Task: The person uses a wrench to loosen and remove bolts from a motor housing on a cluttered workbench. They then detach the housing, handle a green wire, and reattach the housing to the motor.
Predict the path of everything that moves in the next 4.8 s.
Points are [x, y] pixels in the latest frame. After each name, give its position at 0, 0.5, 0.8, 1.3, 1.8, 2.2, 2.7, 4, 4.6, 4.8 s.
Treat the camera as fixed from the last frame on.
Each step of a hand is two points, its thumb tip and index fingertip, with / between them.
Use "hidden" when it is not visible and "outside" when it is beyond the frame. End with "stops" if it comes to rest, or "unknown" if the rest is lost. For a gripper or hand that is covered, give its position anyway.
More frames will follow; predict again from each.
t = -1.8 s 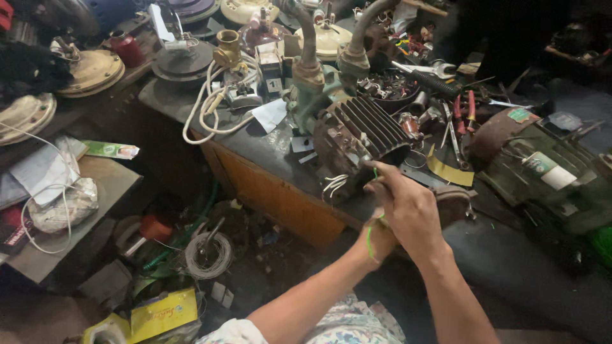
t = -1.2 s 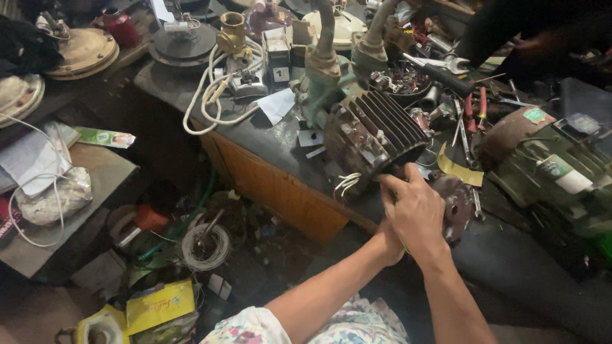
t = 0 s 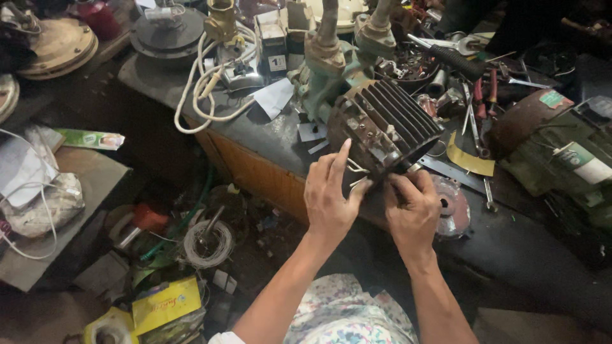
green wire: hidden [394, 235] [388, 235] [380, 230] [381, 231] [379, 232] [387, 221] [430, 243] stops
white motor lead wires: [357, 172] [354, 174] [357, 170] [359, 160] [359, 179] [357, 181] [358, 173] stops
left hand: [369, 180]/[347, 139] [367, 176]/[357, 134] [361, 161]/[357, 129] [362, 156]/[358, 131] [353, 180]/[344, 140] [355, 186]/[335, 144] [364, 221]/[341, 176] [420, 246]/[441, 198] stops
right hand: [388, 184]/[391, 174] [384, 184]/[387, 175] [384, 183]/[389, 170] [383, 184]/[387, 173] [386, 186]/[389, 175] [386, 182]/[390, 174] [403, 206]/[404, 194] [434, 256]/[449, 246] [439, 259]/[452, 250] [438, 255]/[447, 253]

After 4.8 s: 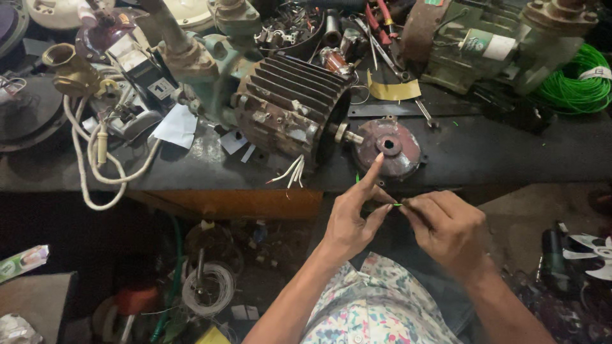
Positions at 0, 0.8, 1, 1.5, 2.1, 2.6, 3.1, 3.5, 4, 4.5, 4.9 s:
green wire: [395, 204] [389, 201] [377, 201] [355, 182] stops
left hand: [388, 209]/[378, 153] [382, 205]/[369, 151] [374, 198]/[356, 150] [375, 217]/[382, 170] [371, 214]/[374, 164] [369, 216]/[374, 165] [370, 215]/[369, 163] [371, 214]/[372, 163] [372, 214]/[369, 161] stops
right hand: [405, 208]/[412, 202] [400, 207]/[409, 195] [392, 219]/[396, 202] [386, 216]/[390, 206] [390, 211]/[380, 210] [382, 212]/[378, 215] [380, 217]/[388, 208] [384, 209]/[377, 218] [381, 215]/[390, 209] [390, 208]/[385, 206] [384, 216]/[384, 212]

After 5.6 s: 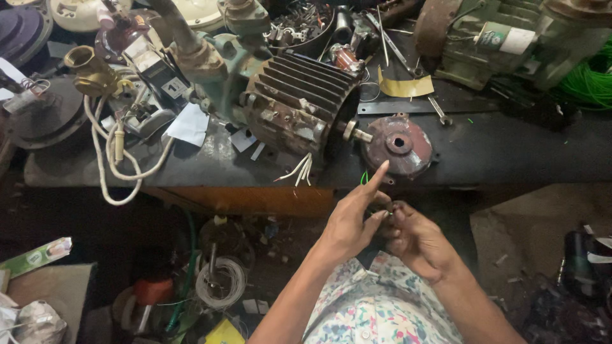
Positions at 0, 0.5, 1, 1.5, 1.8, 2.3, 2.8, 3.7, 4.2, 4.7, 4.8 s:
round rusty motor end cover: [399, 147] [399, 147] [399, 147] [396, 147] [403, 146] [437, 147] [401, 142] [365, 138] stops
green wire: [365, 179] [366, 178] [366, 184] [363, 187] [365, 191] [399, 187] [368, 194] [329, 194] [332, 197] [334, 200] [334, 202]
left hand: [383, 214]/[383, 161] [385, 214]/[380, 158] [379, 224]/[379, 170] [358, 215]/[351, 183] [355, 220]/[352, 191] [367, 238]/[383, 216] [352, 248]/[364, 233] [325, 245]/[331, 227] [325, 242]/[331, 223] [321, 243]/[327, 227] [321, 242]/[325, 227]
right hand: [400, 212]/[395, 209] [396, 215]/[403, 207] [423, 186]/[430, 172] [376, 176]/[408, 115] [382, 172]/[414, 110] [433, 171]/[459, 109] [396, 183]/[428, 101] [347, 184]/[392, 108] [346, 187]/[381, 115] [338, 219]/[324, 204] [335, 217]/[324, 207]

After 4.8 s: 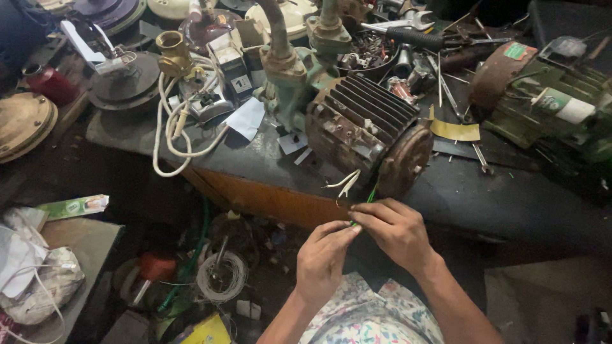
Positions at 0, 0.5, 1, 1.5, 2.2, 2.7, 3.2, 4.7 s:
round rusty motor end cover: [406, 161] [406, 161] [404, 158] [449, 167] [458, 165] [471, 153] [458, 152] [475, 171]
green wire: [366, 208] [344, 212] [348, 210] [399, 211] [413, 222] [418, 234] [409, 238] [425, 255]
left hand: [347, 242]/[356, 228] [336, 219]/[331, 199] [327, 216]/[320, 195] [375, 216]/[374, 196] [444, 223]/[421, 181] [439, 206]/[433, 185] [435, 205]/[425, 196] [435, 220]/[431, 208]
right hand: [363, 224]/[355, 212] [353, 214]/[359, 210] [372, 191]/[430, 120] [431, 196]/[474, 133] [435, 193]/[475, 133] [443, 211]/[442, 192] [434, 214]/[419, 203] [408, 181]/[414, 173]

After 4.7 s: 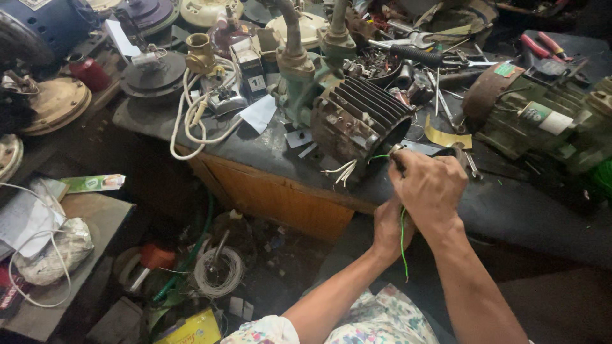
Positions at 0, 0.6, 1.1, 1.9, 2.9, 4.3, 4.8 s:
round rusty motor end cover: [453, 162] [451, 166] [453, 176] [447, 179] [431, 164] [426, 159] [427, 155]
green wire: [403, 229] [394, 233] [397, 255] [385, 233] [376, 220] [367, 225] [348, 213]
left hand: [415, 205]/[413, 193] [412, 208]/[410, 200] [414, 213]/[413, 203] [406, 210]/[407, 203] [400, 201]/[395, 187] [392, 198]/[388, 185] [397, 201]/[394, 189]
right hand: [391, 163]/[397, 155] [385, 171]/[389, 157] [375, 163]/[377, 154] [377, 159]/[375, 153] [372, 163]/[369, 151] [371, 159]/[375, 149] [341, 166]/[339, 156]

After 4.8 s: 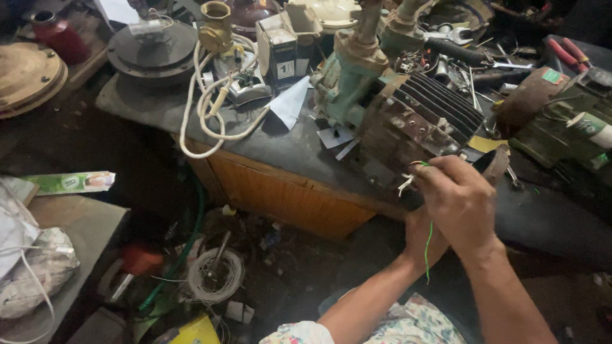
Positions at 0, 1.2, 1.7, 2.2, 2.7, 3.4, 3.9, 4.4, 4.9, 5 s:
round rusty motor end cover: [495, 167] [491, 169] [501, 163] [505, 160] [508, 159] [510, 159] [516, 158] stops
green wire: [429, 234] [422, 223] [432, 228] [431, 233] [433, 234] [438, 231] [440, 208] [436, 195] [439, 209] [438, 210]
white motor lead wires: [406, 182] [406, 182] [406, 182] [406, 182] [406, 182] [406, 182] [406, 182] [419, 178] stops
left hand: [455, 214]/[452, 201] [454, 211]/[448, 200] [458, 210]/[455, 186] [462, 210]/[454, 201] [461, 210]/[453, 202] [461, 210]/[456, 203] [442, 191]/[422, 157] [449, 155]/[453, 124] [434, 181]/[439, 152] [427, 186]/[431, 157]
right hand: [417, 179]/[418, 168] [439, 185]/[443, 178] [452, 183]/[458, 171] [446, 185]/[450, 171] [447, 181]/[452, 165] [450, 177]/[455, 165] [453, 178]/[458, 164] [456, 179]/[459, 168] stops

